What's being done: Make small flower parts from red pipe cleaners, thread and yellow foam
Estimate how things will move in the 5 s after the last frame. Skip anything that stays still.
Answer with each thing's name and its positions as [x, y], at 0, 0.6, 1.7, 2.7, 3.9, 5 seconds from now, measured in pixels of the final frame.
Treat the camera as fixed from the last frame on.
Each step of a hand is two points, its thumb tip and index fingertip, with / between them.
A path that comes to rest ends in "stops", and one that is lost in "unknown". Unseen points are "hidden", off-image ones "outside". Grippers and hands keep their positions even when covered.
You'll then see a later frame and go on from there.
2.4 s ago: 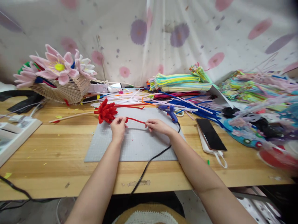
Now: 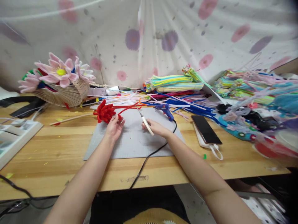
red pipe cleaner with coiled end: [124, 111] [127, 116] [127, 118] [123, 120] [126, 122] [129, 121]
white-handled scissors: hidden [135, 122] [133, 123] [147, 127] stops
left hand: [119, 114]/[118, 117] [121, 117]/[121, 119] [125, 119]/[126, 119] [121, 118]/[120, 122] [125, 120]/[126, 123] [129, 121]/[128, 124]

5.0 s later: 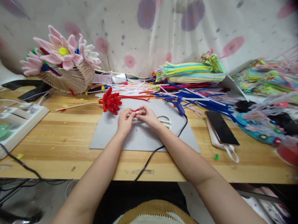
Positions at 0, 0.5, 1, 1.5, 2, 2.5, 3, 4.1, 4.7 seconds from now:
blue hot glue gun: [176, 102] [176, 102] [176, 102] [176, 102] [176, 102] [175, 102] [165, 108] [158, 112] [159, 110]
right hand: [135, 117]/[138, 111] [135, 116]/[139, 111] [138, 110]/[140, 112] [138, 108]/[141, 111] [173, 113]/[178, 117] [173, 107]/[174, 106] [163, 113]/[163, 115] [153, 117]/[154, 117] [154, 115]/[155, 117]

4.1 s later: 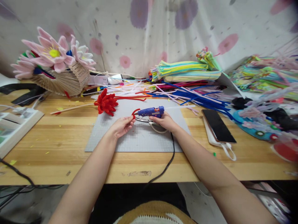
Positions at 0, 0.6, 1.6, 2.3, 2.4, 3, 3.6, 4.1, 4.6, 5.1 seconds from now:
blue hot glue gun: [153, 112] [154, 111] [154, 112] [176, 98] [176, 99] [171, 103] stops
left hand: [134, 117]/[134, 118] [134, 117]/[134, 119] [134, 117]/[134, 118] [134, 116]/[133, 118] [133, 115]/[133, 117] [133, 116]/[131, 117] [135, 116]/[133, 118] [129, 111]/[128, 114] [128, 112]/[126, 114] [130, 110]/[128, 109]
right hand: [149, 117]/[151, 118] [150, 116]/[151, 117] [149, 117]/[149, 116] [168, 102]/[166, 106] [169, 101]/[169, 104] [170, 112]/[180, 115] [135, 111]/[136, 113] [131, 115]/[132, 117] [129, 117]/[129, 119] [131, 112]/[133, 113]

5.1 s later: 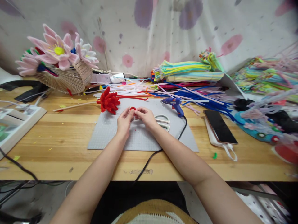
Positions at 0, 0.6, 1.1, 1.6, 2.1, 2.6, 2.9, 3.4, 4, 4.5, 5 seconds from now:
red pipe cleaner with coiled end: [133, 110] [137, 116] [138, 117] [140, 115] [141, 115] [140, 118] stops
left hand: [133, 109]/[131, 108] [136, 113]/[130, 112] [130, 110]/[125, 111] [132, 110]/[130, 115] [129, 107]/[128, 116] [140, 116]/[139, 116] [138, 116]/[139, 119] [135, 113]/[134, 116] [133, 113]/[127, 111] [138, 116]/[136, 114] [141, 117]/[137, 110]
right hand: [133, 111]/[135, 112] [139, 118]/[140, 118] [139, 119]/[140, 119] [142, 117]/[143, 117] [142, 117]/[144, 117] [140, 119]/[141, 119] stops

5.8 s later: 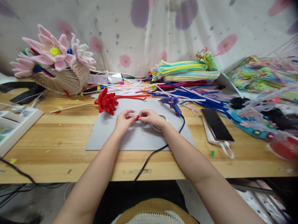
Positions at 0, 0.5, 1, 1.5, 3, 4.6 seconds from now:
red pipe cleaner with coiled end: [138, 118] [137, 116] [136, 116] [134, 116] [133, 116] [131, 112]
left hand: [139, 116]/[134, 112] [136, 112]/[128, 111] [135, 113]/[126, 112] [133, 111]/[127, 112] [132, 113]/[125, 113] [131, 114]/[123, 111]
right hand: [139, 119]/[140, 119] [138, 117]/[140, 117] [138, 117]/[140, 117] [138, 118]/[136, 119] [136, 115]/[136, 117] [167, 108]/[171, 106]

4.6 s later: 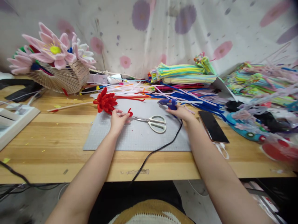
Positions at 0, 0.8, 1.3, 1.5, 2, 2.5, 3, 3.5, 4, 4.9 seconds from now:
blue hot glue gun: [169, 104] [149, 113] [147, 113] [147, 113] [148, 113] [147, 113] [147, 113] [146, 113] [156, 108] [169, 103]
right hand: [166, 109]/[169, 108] [146, 117]/[145, 117] [144, 118]/[143, 116] [144, 118]/[143, 116] [145, 119]/[144, 116] [145, 119]/[145, 117] [144, 119]/[146, 119] [144, 119]/[145, 117] [152, 113]/[152, 111] [160, 114]/[161, 115]

